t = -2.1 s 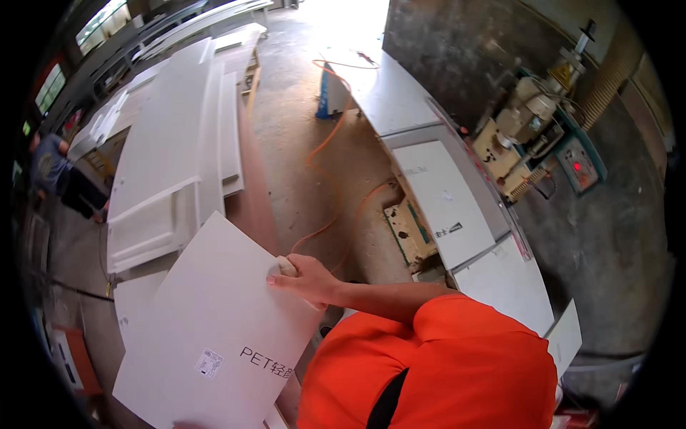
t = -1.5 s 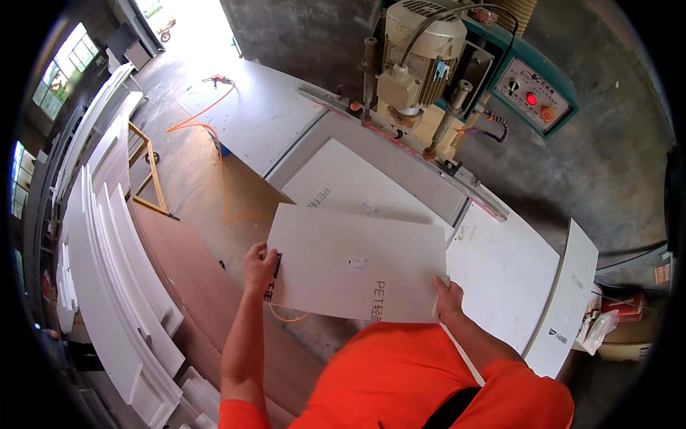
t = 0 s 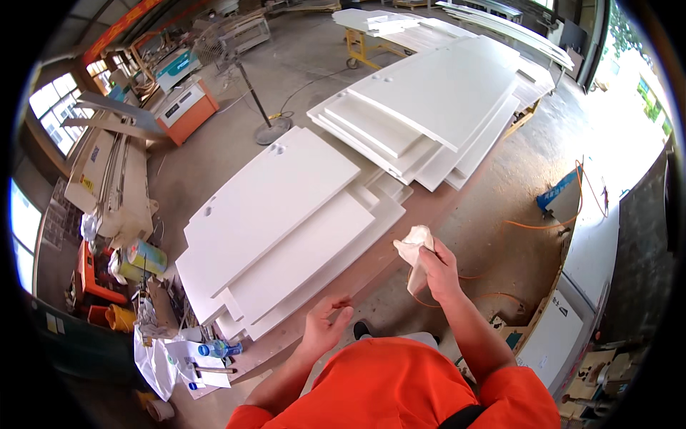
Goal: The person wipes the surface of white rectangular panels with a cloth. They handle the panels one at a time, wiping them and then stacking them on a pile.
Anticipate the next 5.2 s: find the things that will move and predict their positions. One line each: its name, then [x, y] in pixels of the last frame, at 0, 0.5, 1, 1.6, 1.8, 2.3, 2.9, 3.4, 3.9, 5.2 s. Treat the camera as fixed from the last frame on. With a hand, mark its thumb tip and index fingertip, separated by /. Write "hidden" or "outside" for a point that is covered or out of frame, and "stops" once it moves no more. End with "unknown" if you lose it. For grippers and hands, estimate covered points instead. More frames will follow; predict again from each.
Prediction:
white wiping cloth: [415, 253] [309, 159] [238, 193] [194, 234] [203, 229] [319, 183] [339, 165] [307, 162] [287, 154] [246, 176]
left hand: [350, 311]/[347, 300] [248, 285]/[228, 276] [249, 289]/[228, 280] [242, 284]/[226, 282] [206, 307]/[223, 294] [194, 320]/[218, 296] [225, 266]/[203, 259] [228, 274]/[203, 266] stops
right hand: [422, 250]/[417, 236] [304, 173]/[311, 151] [230, 210]/[234, 184] [192, 252]/[188, 227] [187, 249]/[188, 222] [306, 204]/[314, 169] [322, 190]/[337, 159] [286, 177]/[294, 149] [257, 174]/[270, 150] [236, 197]/[242, 170]

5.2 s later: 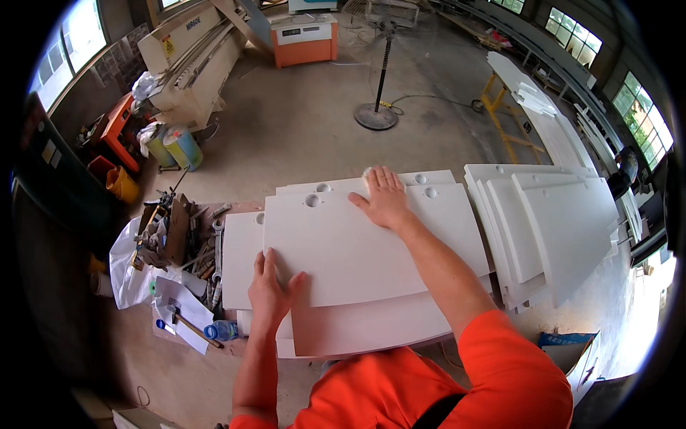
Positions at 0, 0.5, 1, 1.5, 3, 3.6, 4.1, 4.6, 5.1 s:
white wiping cloth: [375, 180] [489, 264] [534, 181] [468, 165] [460, 187] [475, 340] outside outside outside
white rectangular panel: [370, 245] [383, 240] [397, 213] [375, 241] [385, 243] [397, 315] outside outside outside
left hand: [300, 276]/[268, 250] [281, 281]/[262, 253] [219, 213]/[228, 212] [263, 247]/[252, 241] [287, 288]/[265, 267] [259, 253]/[248, 249] [490, 370]/[501, 351] [499, 419]/[501, 418] outside
right hand: [352, 195]/[373, 167] [482, 264]/[484, 274] [539, 177]/[529, 186] [463, 166]/[465, 168] [446, 189]/[464, 177] [468, 337]/[469, 341] outside outside outside

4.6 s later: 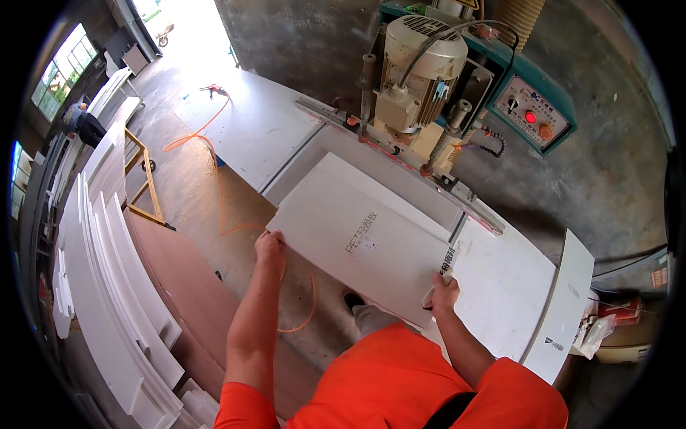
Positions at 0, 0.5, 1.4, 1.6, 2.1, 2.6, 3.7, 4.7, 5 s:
white wiping cloth: [437, 287] [437, 262] outside outside outside outside outside outside hidden
white rectangular panel: [364, 242] [358, 225] hidden hidden hidden hidden hidden hidden hidden
left hand: [278, 230]/[277, 224] [315, 291]/[314, 286] unknown
right hand: [437, 273]/[440, 278] [430, 253]/[434, 252] outside outside outside outside outside outside outside

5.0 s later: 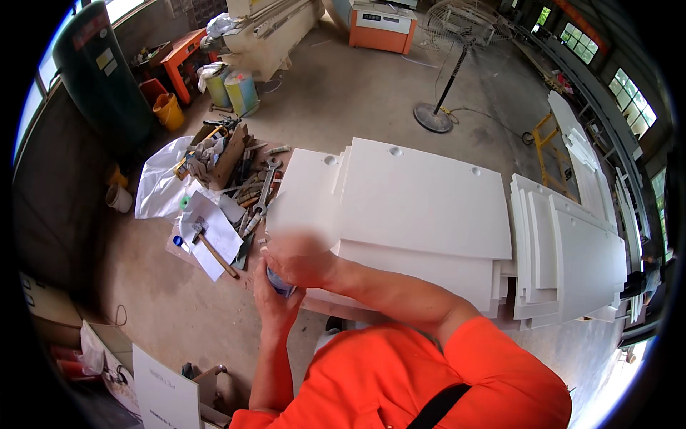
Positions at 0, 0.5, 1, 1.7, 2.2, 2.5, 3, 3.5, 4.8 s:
white wiping cloth: hidden hidden hidden [379, 215] [357, 174] [407, 157] [495, 187] [506, 222] [504, 303]
white rectangular panel: [427, 199] [427, 199] [427, 199] [427, 199] [427, 199] [427, 199] [427, 199] [427, 199] [411, 254]
plastic bottle with blue label: [281, 279] [238, 267] [245, 291] [251, 276] stops
left hand: [301, 280]/[270, 256] [257, 250]/[229, 236] [263, 288]/[239, 278] [265, 276]/[243, 270] [267, 297]/[245, 290] [359, 260]/[350, 234] [356, 257]/[348, 235] [355, 253]/[350, 231] [298, 271]/[296, 256]
right hand: [271, 255]/[281, 256] [227, 245]/[229, 243] [217, 264]/[228, 261] [348, 247]/[347, 212] [319, 190]/[333, 158] [381, 168]/[397, 145] [477, 187]/[497, 180] [479, 222]/[502, 216] [510, 294]/[505, 293]

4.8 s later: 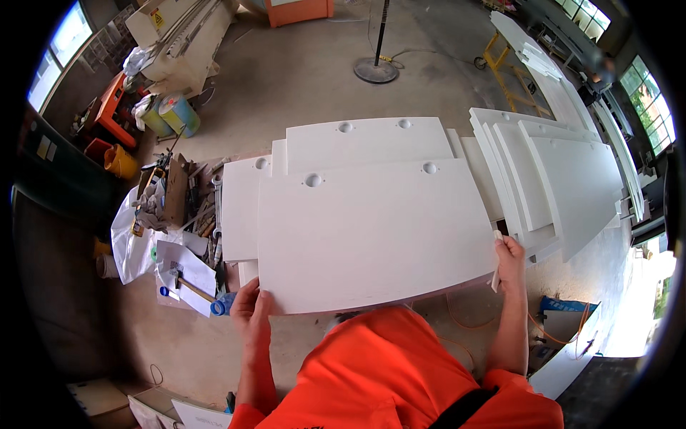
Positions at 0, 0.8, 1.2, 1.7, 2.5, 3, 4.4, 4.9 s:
white wiping cloth: [497, 252] [443, 128] [286, 165] [404, 227] [454, 175] [499, 323] outside outside
white rectangular panel: [373, 236] [366, 213] [366, 215] [378, 213] [365, 211] [453, 272] outside outside
left hand: [263, 293]/[258, 277] [255, 212]/[253, 215] [291, 299]/[282, 283] [262, 287]/[273, 278] [258, 258]/[259, 258] [320, 172]/[319, 159] [505, 396]/[513, 395] [451, 363]/[459, 358]
right hand: [501, 241]/[496, 241] [445, 124]/[447, 124] [270, 185]/[280, 156] [380, 257]/[399, 220] [443, 186]/[455, 175] [494, 323]/[491, 321] outside outside

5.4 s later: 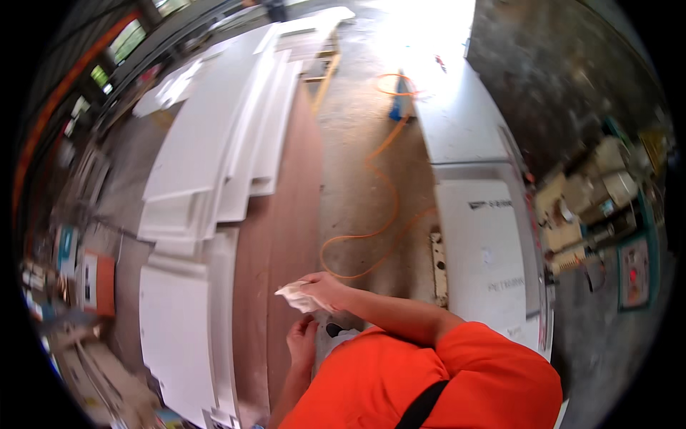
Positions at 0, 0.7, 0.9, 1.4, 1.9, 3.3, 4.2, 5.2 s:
white wiping cloth: [299, 296] [182, 315] [164, 331] [147, 324] [161, 320] [167, 272] [185, 336] [151, 295]
wide white panel: [177, 338] [177, 338] [197, 322] [201, 326] [198, 323] [199, 324] [165, 366] [218, 328]
left hand: [315, 322]/[314, 317] [229, 401]/[219, 403] [229, 399]/[230, 395] [235, 402]/[238, 396] [233, 397]/[235, 392] [226, 395]/[233, 392] [159, 422]/[152, 422] [233, 319]/[218, 308]
right hand: [300, 286]/[293, 285] [198, 329]/[187, 320] [183, 352]/[167, 338] [158, 343]/[146, 324] [176, 340]/[158, 320] [177, 294]/[166, 267] [181, 329]/[181, 325] [148, 289]/[144, 285]

